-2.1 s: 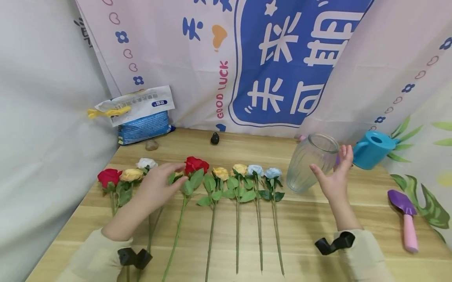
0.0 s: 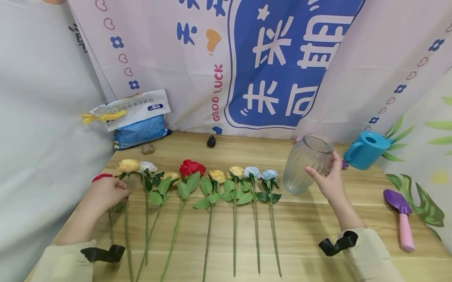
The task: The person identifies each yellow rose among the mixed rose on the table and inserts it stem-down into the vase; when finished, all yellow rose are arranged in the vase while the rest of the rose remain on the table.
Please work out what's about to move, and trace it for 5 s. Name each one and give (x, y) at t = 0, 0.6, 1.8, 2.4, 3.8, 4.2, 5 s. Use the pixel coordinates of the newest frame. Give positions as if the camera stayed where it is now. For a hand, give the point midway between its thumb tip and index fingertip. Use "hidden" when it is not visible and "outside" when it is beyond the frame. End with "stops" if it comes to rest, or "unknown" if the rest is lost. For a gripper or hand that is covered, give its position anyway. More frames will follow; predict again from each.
yellow rose: (129, 166) (166, 102) (322, 48) (315, 93) (313, 117) (310, 113) (310, 113)
left hand: (124, 192) (165, 133) (310, 82) (306, 117) (300, 133) (270, 133) (172, 178)

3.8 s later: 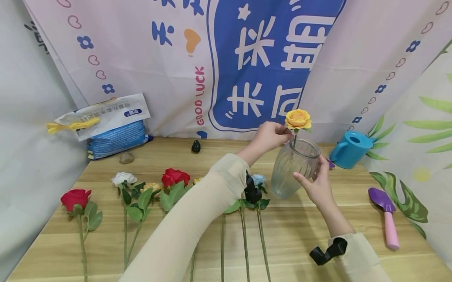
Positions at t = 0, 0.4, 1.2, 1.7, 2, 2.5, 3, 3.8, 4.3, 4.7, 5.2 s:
yellow rose: (150, 188) (150, 188) (150, 188) (150, 188) (150, 188) (150, 190) (150, 190) (163, 111) (196, 41) (227, 1) (270, 38)
left hand: (286, 136) (255, 137) (152, 190) (132, 217) (139, 215) (138, 224) (133, 226) (154, 152) (201, 92) (241, 60) (276, 87)

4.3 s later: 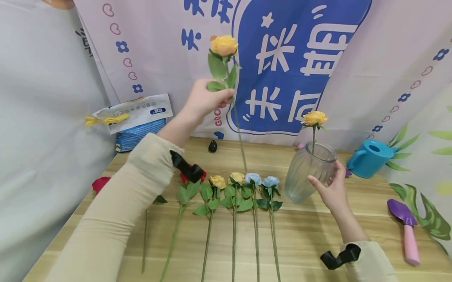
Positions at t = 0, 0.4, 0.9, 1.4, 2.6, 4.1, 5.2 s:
yellow rose: (224, 46) (255, 10) (293, 44) (305, 93) (327, 123) (350, 149) (350, 149)
left hand: (226, 92) (265, 63) (297, 89) (301, 126) (309, 134) (205, 202) (206, 215)

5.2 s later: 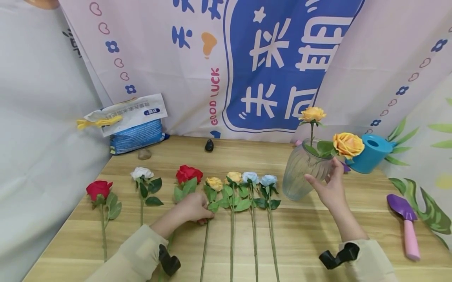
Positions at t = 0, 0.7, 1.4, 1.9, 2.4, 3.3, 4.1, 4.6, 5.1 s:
yellow rose: (214, 184) (212, 158) (258, 19) (287, 22) (307, 76) (321, 120) stops
left hand: (202, 216) (200, 193) (258, 84) (289, 79) (297, 117) (287, 134) (222, 193) (225, 203) (223, 201)

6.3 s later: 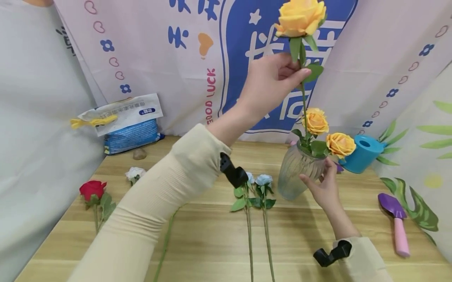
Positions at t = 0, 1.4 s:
yellow rose: (301, 17) (310, 120)
left hand: (300, 75) (301, 144)

